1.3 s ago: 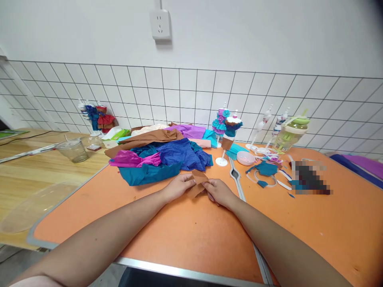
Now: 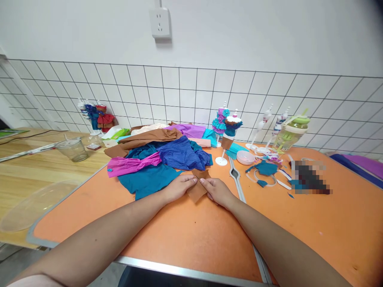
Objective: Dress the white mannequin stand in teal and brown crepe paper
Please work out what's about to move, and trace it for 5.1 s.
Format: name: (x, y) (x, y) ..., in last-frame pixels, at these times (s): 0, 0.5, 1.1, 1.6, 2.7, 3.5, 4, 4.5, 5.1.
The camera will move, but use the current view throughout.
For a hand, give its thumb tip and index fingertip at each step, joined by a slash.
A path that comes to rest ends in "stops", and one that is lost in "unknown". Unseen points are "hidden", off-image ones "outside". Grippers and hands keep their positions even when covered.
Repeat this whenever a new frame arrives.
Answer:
small stack of brown crepe paper squares: (198, 185) (201, 186) (199, 182) (174, 168) (171, 172) stops
brown crepe paper square: (198, 187) (206, 191) (206, 190) hidden (197, 185) stops
yellow and black thread snips: hidden (217, 182) (215, 180) (217, 179) (219, 181) (231, 175) (230, 179) (241, 171) (251, 166)
white tape roll: (266, 179) (266, 179) (266, 179) (266, 179) (266, 179) (218, 171) (197, 192) (192, 174) (199, 187)
teal crepe paper scrap: (265, 168) (265, 168) (265, 168) (265, 168) (265, 168) (265, 168) (265, 168) (265, 168) (245, 163)
left hand: (200, 180)/(199, 187) (193, 173)/(193, 176) (206, 202)/(206, 194) (181, 171)/(179, 163) (198, 193)/(199, 190) (198, 186)/(200, 162) (198, 178)/(195, 185) (193, 171)/(196, 172) (202, 194)/(207, 190)
right hand: (199, 179)/(203, 192) (215, 166)/(208, 180) (215, 182)/(212, 176) (216, 183)/(216, 180) (218, 185)/(221, 183) (226, 178)/(226, 180) (221, 183)/(222, 188) unknown

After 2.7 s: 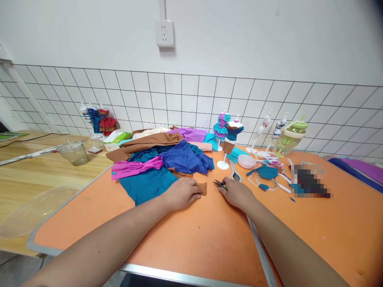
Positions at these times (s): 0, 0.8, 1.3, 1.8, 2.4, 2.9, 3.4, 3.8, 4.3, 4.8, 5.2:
small stack of brown crepe paper squares: (181, 174) (181, 174) (181, 174) (181, 174) (181, 174) (181, 174) (181, 174) (181, 174) (181, 174) (177, 191) (159, 181)
brown crepe paper square: (201, 189) (204, 188) (204, 188) (204, 188) (204, 188) (204, 188) (204, 188) (247, 223) (239, 195) stops
yellow and black thread snips: (221, 185) (234, 179) (233, 183) (244, 175) (252, 170) (245, 168) (225, 182) (235, 197) (234, 180) (189, 202) (192, 185)
white tape roll: (266, 183) (221, 175) (202, 196) (197, 178) (202, 191) (205, 187) (212, 199) (183, 177) (175, 170) (157, 159) (151, 158)
teal crepe paper scrap: (266, 172) (266, 172) (266, 172) (266, 172) (248, 167) (239, 175) (212, 184) (196, 179) (179, 172) (164, 167) (169, 169)
left hand: (201, 197)/(201, 194) (202, 190)/(203, 166) (202, 182)/(198, 189) (197, 175)/(200, 176) (206, 198)/(210, 194) (214, 217)/(215, 186) (212, 212)/(223, 208) (180, 180)/(186, 183) (168, 175)/(173, 172) (157, 161)/(154, 155) (153, 162)/(148, 156)
right hand: (220, 189)/(223, 187) (229, 182)/(229, 184) (224, 187)/(225, 192) unknown

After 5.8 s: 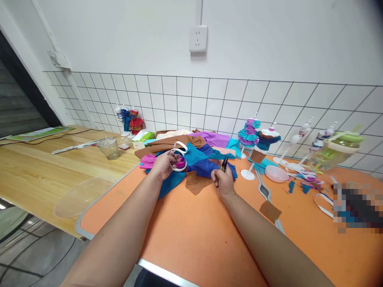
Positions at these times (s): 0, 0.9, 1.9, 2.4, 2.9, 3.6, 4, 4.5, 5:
small stack of brown crepe paper squares: (196, 183) (196, 168) (199, 175) stops
brown crepe paper square: (270, 211) (270, 211) (270, 211) (239, 211) (242, 214) stops
yellow and black thread snips: (223, 167) (200, 173) (264, 180) (249, 207) (271, 196) (255, 205) (251, 204) (254, 205) (255, 205)
white tape roll: (178, 159) (173, 153) (183, 156) (228, 174) (232, 193) (228, 191) (234, 198) (234, 199) (237, 206)
teal crepe paper scrap: (196, 159) hidden (209, 180) stops
left hand: (177, 162)/(173, 155) (171, 155)/(166, 149) (180, 144)/(174, 155) (233, 188)/(235, 177) (233, 209)/(244, 203) (239, 195)/(232, 180) (245, 212)/(245, 197) (238, 213)/(242, 211) (249, 216)/(244, 213)
right hand: (214, 168)/(211, 162) (202, 178)/(200, 169) (261, 186)/(257, 185) (245, 206)/(248, 212) (260, 195)/(256, 201) (245, 205)/(240, 204) (244, 205)/(240, 202) (248, 206)/(248, 209) (245, 208)/(244, 210)

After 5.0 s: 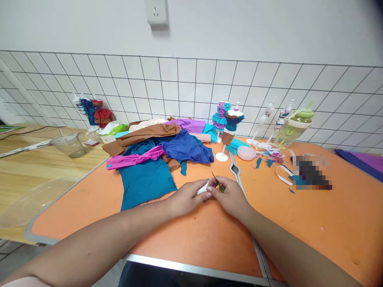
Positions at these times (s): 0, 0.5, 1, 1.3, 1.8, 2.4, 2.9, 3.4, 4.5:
yellow and black thread snips: (219, 184) (229, 178) (218, 186) (220, 187) (218, 186) (222, 187) (218, 189) (228, 181) (218, 199)
white tape roll: (203, 187) (201, 183) (202, 179) (204, 181) (206, 183) (203, 182) (203, 183) (199, 184) (195, 179)
left hand: (213, 194)/(211, 193) (207, 191)/(209, 187) (209, 189)/(208, 173) (209, 191)/(211, 171) (211, 193)/(212, 171) (210, 192)/(210, 170) (211, 193)/(212, 171) (203, 185)/(200, 178) (201, 178)/(203, 177)
right hand: (210, 188)/(210, 190) (219, 180)/(219, 182) (209, 187)/(206, 187) (211, 185)/(207, 184) (213, 187)/(211, 187) (213, 185)/(210, 182) (212, 188)/(209, 187) (220, 182)/(221, 185) (213, 180)/(207, 197)

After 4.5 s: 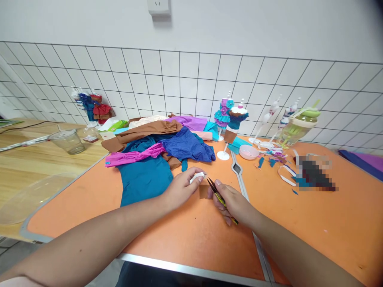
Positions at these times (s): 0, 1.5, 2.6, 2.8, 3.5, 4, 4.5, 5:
yellow and black thread snips: (220, 199) (218, 183) (214, 205) (205, 215) (215, 220) (222, 222) (249, 195) (244, 192)
white tape roll: (197, 178) (200, 178) (186, 171) (183, 172) (185, 183) (189, 182) (191, 178) (187, 175)
left hand: (203, 177)/(205, 176) (203, 184)/(202, 182) (205, 188)/(206, 188) (200, 186)/(202, 186) (201, 193)/(209, 199) (201, 194)/(214, 201) (192, 187)/(191, 186) (199, 186)/(200, 185)
right hand: (215, 179)/(209, 197) (216, 176)/(219, 191) (213, 195)/(212, 213) (206, 214)/(209, 224) (210, 210)/(213, 220) (211, 210)/(217, 226) (242, 190)/(240, 182) (235, 184)/(232, 178)

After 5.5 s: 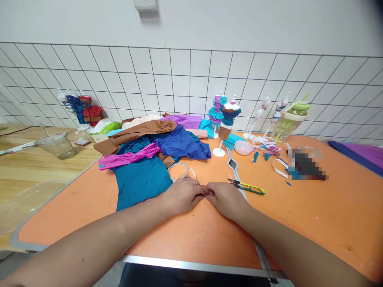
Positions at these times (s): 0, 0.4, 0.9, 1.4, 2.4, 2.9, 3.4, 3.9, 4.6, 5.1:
brown crepe paper square: (205, 191) (204, 191) (204, 192) (205, 194) (200, 193) (204, 173) (202, 176) (203, 187) stops
left hand: (203, 196)/(205, 197) (203, 195)/(203, 197) (204, 194)/(204, 197) (204, 195)/(204, 197) (201, 189)/(196, 193) (207, 187)/(202, 169) (202, 178)/(200, 172) (202, 186)/(203, 186) (199, 188)/(201, 190) (202, 189)/(203, 189)
right hand: (210, 196)/(208, 198) (210, 194)/(209, 199) (211, 193)/(208, 197) (212, 193)/(209, 195) (216, 190)/(210, 193) (219, 176)/(216, 177) (217, 179)/(214, 178) (210, 187)/(211, 189) (210, 185)/(207, 185) (206, 189)/(205, 190)

